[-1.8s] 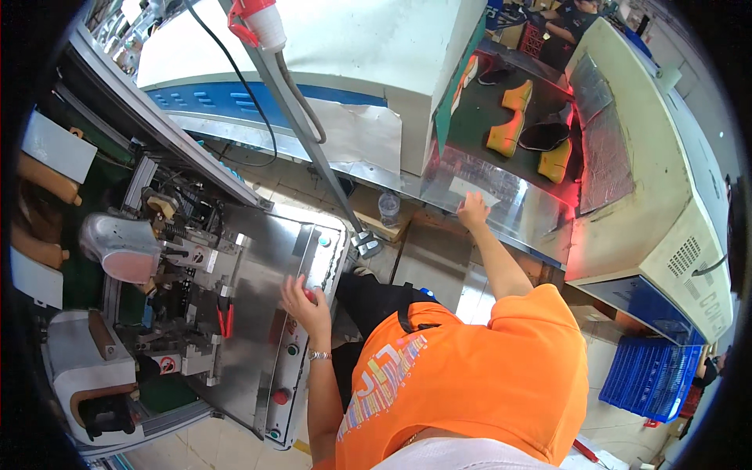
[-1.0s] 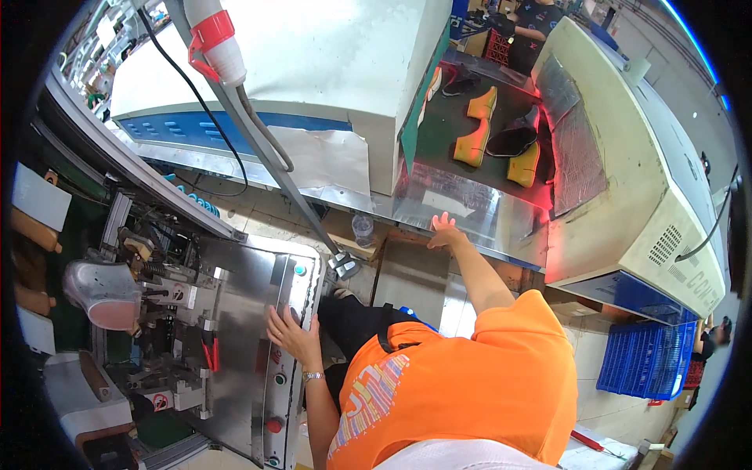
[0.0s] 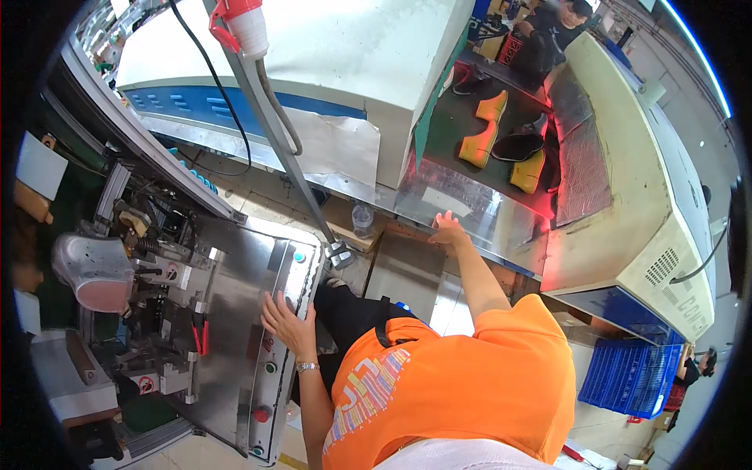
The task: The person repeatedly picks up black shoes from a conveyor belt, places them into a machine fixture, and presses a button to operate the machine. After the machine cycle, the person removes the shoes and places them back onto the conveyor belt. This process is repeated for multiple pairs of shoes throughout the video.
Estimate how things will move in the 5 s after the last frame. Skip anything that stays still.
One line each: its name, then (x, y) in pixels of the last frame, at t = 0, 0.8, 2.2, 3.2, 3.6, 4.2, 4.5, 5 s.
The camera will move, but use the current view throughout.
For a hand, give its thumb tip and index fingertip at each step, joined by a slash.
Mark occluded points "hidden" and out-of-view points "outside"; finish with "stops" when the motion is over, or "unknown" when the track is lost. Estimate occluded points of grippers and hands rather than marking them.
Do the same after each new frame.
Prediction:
black leather boot upper: (519, 143) (545, 159) (389, 223) (296, 438) outside (132, 280) (118, 252) (98, 275)
left hand: (308, 305)/(278, 292) (304, 309)/(276, 296) (328, 213)/(354, 210) (292, 398)/(296, 387) (285, 403)/(285, 386) (89, 315)/(78, 294) (79, 278)/(75, 277) (164, 322)/(142, 301)
right hand: (430, 244)/(437, 216) (531, 179)/(539, 179) (443, 217)/(447, 202) (294, 361)/(286, 355) (290, 379)/(283, 369) (99, 226)/(84, 219) (90, 197)/(89, 186) (184, 257)/(171, 267)

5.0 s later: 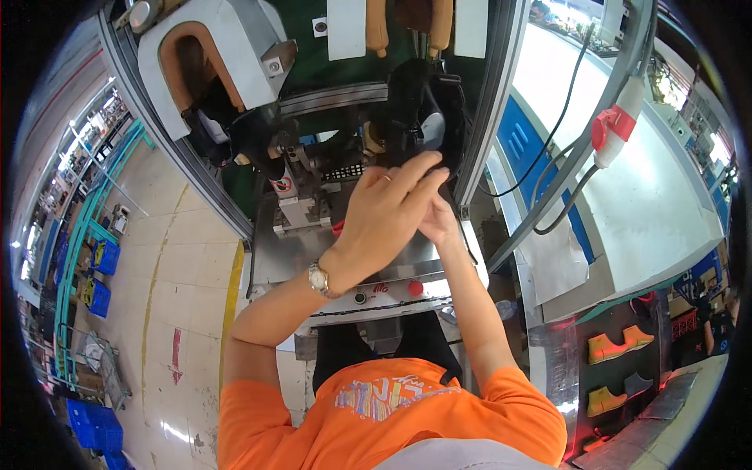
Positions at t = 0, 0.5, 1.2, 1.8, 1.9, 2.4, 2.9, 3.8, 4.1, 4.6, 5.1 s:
black leather boot upper: (233, 132) (233, 132) (233, 132) (233, 132) (233, 132) (230, 115) (217, 198) (513, 361) (587, 346) (615, 316) (615, 316)
black leather boot upper: (417, 117) (420, 115) (424, 118) (411, 103) stops
left hand: (423, 198)/(440, 174) (424, 225)/(437, 183) (421, 227)/(435, 189) (268, 204)/(263, 188) (232, 180)/(221, 165) (204, 113)/(195, 98) (169, 140)/(168, 122) (403, 304)/(426, 288) (399, 321)/(418, 312) (388, 323)/(399, 313) (412, 288)/(412, 265)
right hand: (434, 186)/(415, 176) (426, 173)/(412, 169) (419, 171)/(416, 164) (473, 275)/(489, 258) (474, 279)/(491, 259) (473, 285)/(496, 267) (449, 279)/(453, 259) (531, 361)/(519, 352) (605, 353)/(594, 355) (561, 343)/(570, 344) (475, 260)/(478, 260)

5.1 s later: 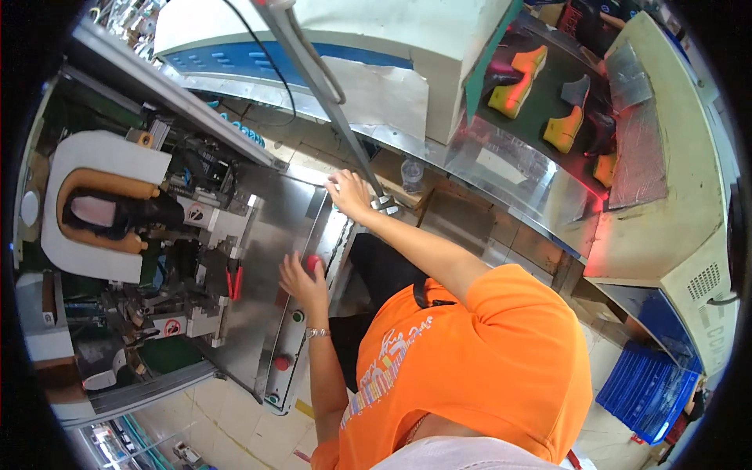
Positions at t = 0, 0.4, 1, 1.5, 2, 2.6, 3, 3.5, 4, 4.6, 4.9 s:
left hand: (318, 263)/(296, 251) (324, 268)/(301, 258) (325, 268)/(302, 258) (324, 269)/(303, 258) (326, 269)/(303, 258) (325, 268)/(303, 258) (324, 269)/(303, 258) (321, 269)/(299, 258) (318, 274)/(296, 264) (334, 257)/(323, 240) (393, 243)/(393, 224)
right hand: (332, 183)/(335, 179) (337, 182)/(341, 182) (337, 180)/(342, 180) (337, 182)/(342, 182) (339, 180)/(343, 181) (340, 180)/(344, 181) (341, 179)/(344, 180) (364, 171)/(363, 170) (516, 122)/(519, 119) (573, 87)/(564, 87) (556, 111)/(552, 115)

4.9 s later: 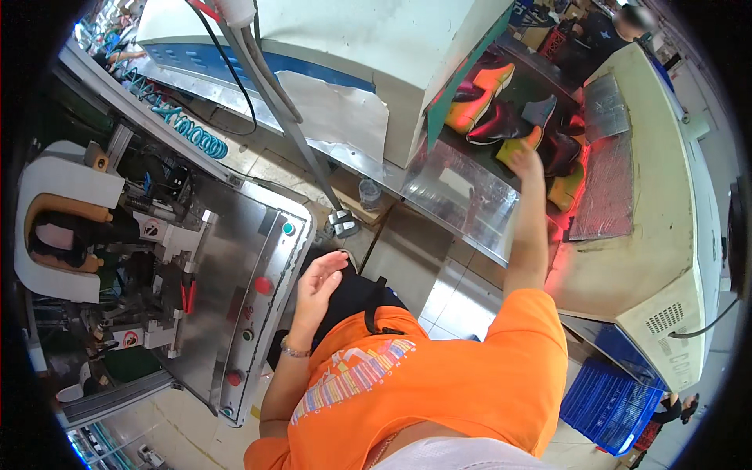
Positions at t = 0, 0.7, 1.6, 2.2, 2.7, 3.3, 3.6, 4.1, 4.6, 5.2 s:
black leather boot upper: (496, 123) (525, 104) (198, 373) (134, 387) (85, 350) (82, 340) (77, 380) (73, 363) (71, 372) (76, 390)
left hand: (337, 275)/(338, 255) (282, 300)/(282, 287) (219, 387)/(214, 354) (117, 415)/(113, 406) (72, 370)/(69, 365) (74, 366)/(68, 360) (90, 401)/(76, 398) (114, 393)/(93, 387) (118, 391)/(95, 384) (125, 403)/(103, 401)
right hand: (522, 140)/(518, 143) (544, 101)/(544, 94) (246, 350)/(220, 323) (102, 377)/(98, 370) (62, 333)/(60, 330) (66, 309)/(67, 302) (120, 329)/(121, 333) (116, 305)/(119, 311) (118, 306)/(120, 312) (132, 317)/(129, 314)

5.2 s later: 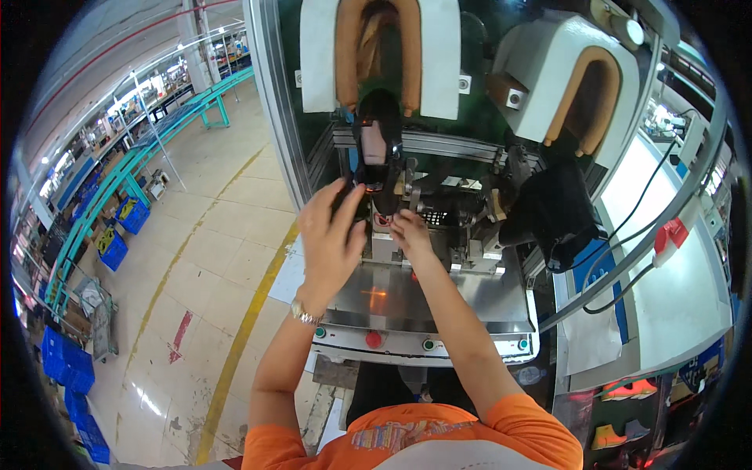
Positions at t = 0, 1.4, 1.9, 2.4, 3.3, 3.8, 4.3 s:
black leather boot upper: (555, 214) (519, 377) (538, 382) (624, 428) (650, 394) stops
left hand: (355, 229)/(356, 196) (516, 395)/(515, 355) (531, 366)/(537, 367) (481, 373)/(479, 370) (479, 350)/(485, 332) (476, 348)/(479, 338) (472, 345)/(478, 338)
right hand: (398, 216)/(398, 211) (549, 348)/(556, 337) (535, 423)/(544, 408) (629, 424)/(626, 426) (526, 336)/(529, 335) (547, 371)/(550, 367) (595, 451)/(595, 450)

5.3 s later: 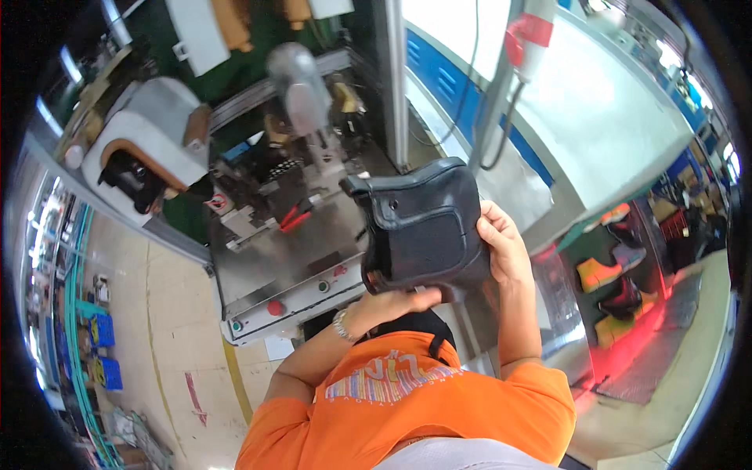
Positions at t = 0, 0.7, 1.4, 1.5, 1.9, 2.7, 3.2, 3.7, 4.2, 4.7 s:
black leather boot upper: (423, 229) (301, 94) (274, 107) (263, 103) (275, 102) (279, 95) (280, 94) (294, 96) (289, 100) (289, 100)
left hand: (435, 303)/(428, 250) (272, 91)/(273, 87) (277, 138)/(254, 126) (333, 190)/(317, 148) (373, 189)/(355, 136) (355, 199)/(351, 157) (350, 195)/(337, 149) (340, 202)/(343, 157) (269, 225)/(255, 199) (115, 185)/(93, 179)
right hand: (483, 226)/(468, 209) (340, 49)/(334, 48) (356, 168)/(339, 158) (353, 171)/(337, 162) (353, 152)/(338, 145) (359, 165)/(342, 160) (346, 149)/(334, 150) (347, 152)/(338, 151) (423, 206)/(432, 194) (437, 234)/(453, 216)

